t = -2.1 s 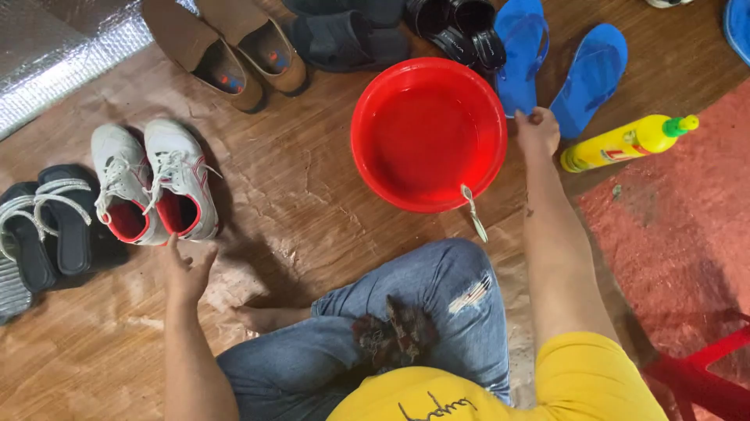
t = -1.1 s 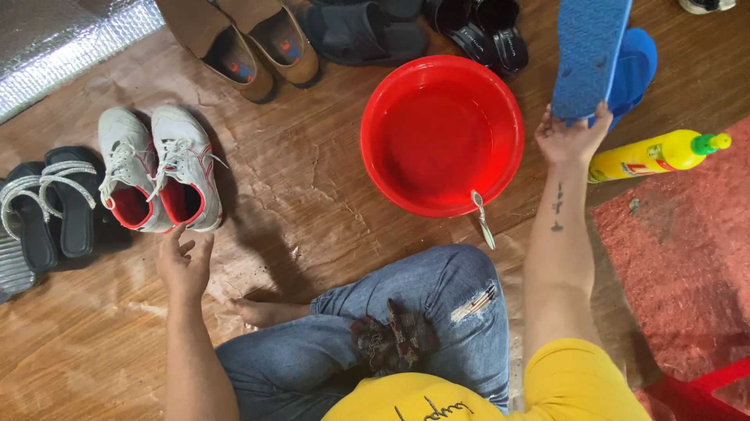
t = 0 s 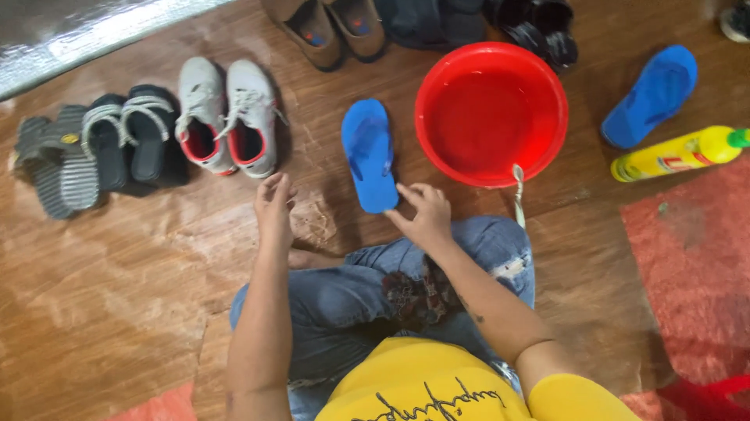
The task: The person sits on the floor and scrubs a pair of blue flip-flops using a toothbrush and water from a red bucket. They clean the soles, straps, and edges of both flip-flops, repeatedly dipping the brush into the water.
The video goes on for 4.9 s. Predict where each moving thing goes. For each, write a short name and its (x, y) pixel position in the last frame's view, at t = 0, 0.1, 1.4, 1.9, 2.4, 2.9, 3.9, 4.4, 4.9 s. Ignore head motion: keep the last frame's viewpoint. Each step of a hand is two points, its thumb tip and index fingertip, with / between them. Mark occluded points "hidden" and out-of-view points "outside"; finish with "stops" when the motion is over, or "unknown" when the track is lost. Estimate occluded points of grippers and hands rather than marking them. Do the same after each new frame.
blue flip-flop: (369, 156) (368, 154) (368, 154) (368, 154) (364, 153) (331, 155) (308, 178) stops
blue flip-flop: (650, 96) (650, 96) (624, 44) (631, 102) (622, 111) (515, 77) (359, 154) (358, 151) (365, 156)
toothbrush: (519, 195) (519, 195) (519, 195) (519, 195) (519, 195) (519, 195) (519, 195) (528, 171) (516, 153)
left hand: (287, 178)/(280, 175) (288, 178)/(281, 176) (305, 189)/(300, 182) (307, 185)/(301, 178) (374, 181)/(362, 172) (374, 199)/(349, 171) (400, 227)/(395, 207) (381, 182)/(375, 172) (356, 140)/(332, 127)
right hand: (387, 213)/(397, 186) (424, 182)/(439, 160) (633, 113)/(625, 109) (637, 157)/(626, 158) (645, 148)/(634, 153) (543, 155)/(537, 149) (530, 217)/(552, 203) (537, 203)/(544, 198) (541, 172)/(540, 170)

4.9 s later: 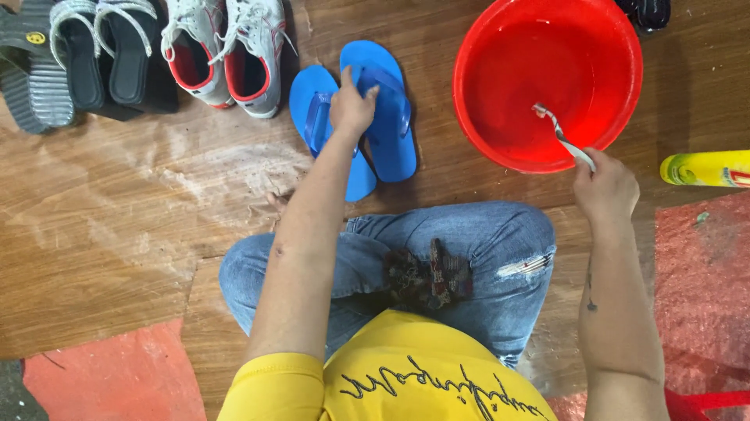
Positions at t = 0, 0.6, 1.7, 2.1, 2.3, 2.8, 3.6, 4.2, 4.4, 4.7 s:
blue flip-flop: (382, 108) (331, 117) (331, 142) (333, 145) (332, 149) (328, 155) stops
toothbrush: (564, 138) (557, 165) (548, 182) (399, 177) (339, 181) (364, 162) (389, 153) (386, 154) (355, 157) (366, 152)
left hand: (374, 86)/(348, 66) (325, 120)/(323, 149) (321, 153)/(316, 139) (328, 153)/(341, 154) (327, 156)/(340, 159) (314, 156)/(328, 169) (302, 158)/(313, 160) (298, 154)/(314, 161) (297, 154)/(317, 168) (296, 153)/(317, 168)
right hand: (582, 160)/(581, 157) (568, 197)/(571, 186) (564, 202)/(561, 196) (428, 193)/(425, 187) (373, 198)/(367, 179) (384, 186)/(383, 170) (395, 180)/(395, 160) (395, 178)/(396, 159) (383, 186)/(377, 163) (390, 176)/(384, 154)

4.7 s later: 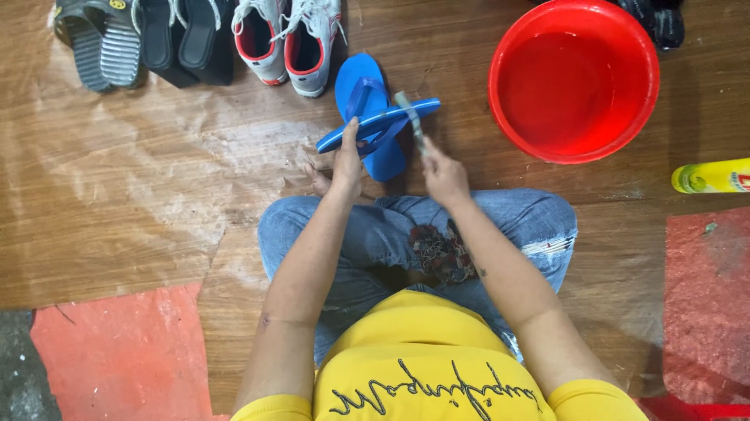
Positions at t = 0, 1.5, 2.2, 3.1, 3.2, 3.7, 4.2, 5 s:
toothbrush: (415, 124) (408, 124) (439, 121) (425, 120) (394, 134) (421, 123) (563, 111) (575, 143)
left hand: (354, 116)/(364, 140) (360, 113)/(358, 123) (362, 112)/(360, 127) (387, 118)/(383, 127) (384, 126)/(383, 139) (385, 127)/(384, 144) (391, 126)/(381, 145) (394, 129)/(378, 157)
right hand: (426, 158)/(423, 138) (411, 164)/(412, 144) (442, 151)/(443, 139) (425, 161)/(426, 143) (411, 171)/(410, 150) (426, 160)/(427, 144) (569, 133)/(572, 133) (591, 169)/(580, 157)

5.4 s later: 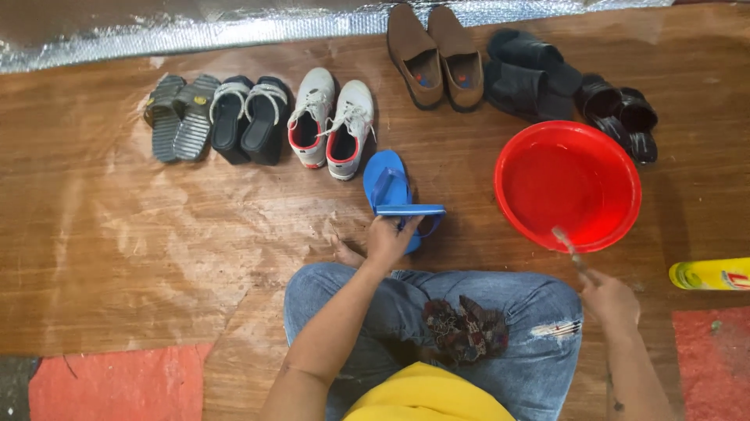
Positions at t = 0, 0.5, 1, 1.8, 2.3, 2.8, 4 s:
blue flip-flop: (410, 210) (426, 218) (415, 212) (407, 205) stops
toothbrush: (573, 254) (516, 222) (448, 222) (439, 213) (438, 204) (445, 212) (409, 216)
left hand: (419, 215)/(393, 239) (432, 230)/(413, 235) (424, 218)/(411, 232) (417, 205)/(402, 229) (418, 204)/(402, 232) (418, 203)/(401, 231) (412, 214)/(407, 227)
right hand: (582, 275)/(582, 272) (510, 256)/(515, 234) (452, 254)/(453, 230) (435, 249)/(439, 228) (435, 237)/(439, 217) (440, 244)/(445, 227) (420, 249)/(420, 226)

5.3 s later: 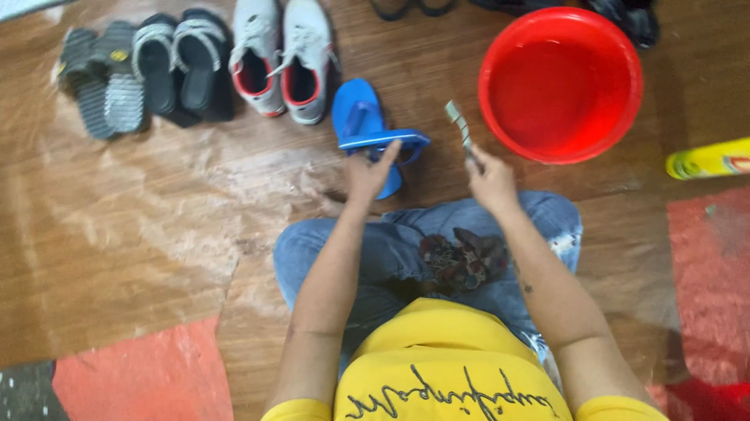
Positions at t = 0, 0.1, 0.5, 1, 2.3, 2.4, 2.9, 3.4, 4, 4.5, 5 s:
blue flip-flop: (384, 140) (384, 142) (383, 151) (392, 152) (395, 149) (397, 151) (392, 148) (386, 147) (382, 135) (395, 141) (395, 146)
toothbrush: (463, 131) (513, 115) (551, 134) (547, 137) (424, 160) (390, 169) (400, 164) (426, 154) (394, 156) (387, 165) (411, 152)
left hand: (402, 142)/(384, 161) (394, 142)/(377, 151) (368, 146)/(379, 160) (352, 132)/(395, 157) (379, 164)/(375, 150) (381, 172)/(376, 158) (373, 170)/(369, 154) (367, 164)/(361, 151) (364, 158)/(357, 144) (365, 164)/(366, 149) (362, 173)/(367, 154)
right hand: (472, 162)/(471, 145) (512, 145)/(515, 129) (555, 159)/(549, 144) (556, 160)/(551, 148) (443, 191)/(443, 174) (413, 193)/(408, 180) (417, 188)/(412, 171) (433, 181)/(432, 169) (404, 182)/(402, 168) (402, 184)/(399, 173) (422, 178)/(422, 172)

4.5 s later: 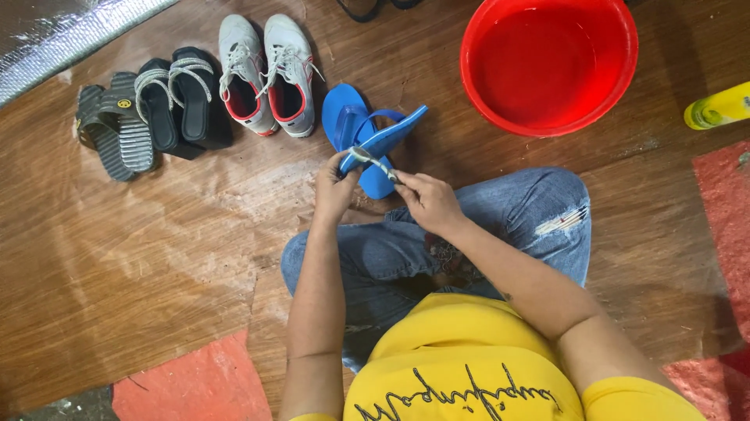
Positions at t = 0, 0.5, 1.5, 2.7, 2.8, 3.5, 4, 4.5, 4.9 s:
toothbrush: (377, 165) (403, 147) (426, 133) (421, 133) (393, 149) (380, 176) (398, 149) (405, 133) (420, 138)
right hand: (395, 182)/(392, 171) (417, 171)/(418, 165) (434, 163)/(437, 156) (430, 164)/(431, 156) (408, 178)/(407, 168) (409, 189)/(404, 176) (419, 174)/(418, 159) (420, 168)/(417, 155) (435, 165)/(430, 151)

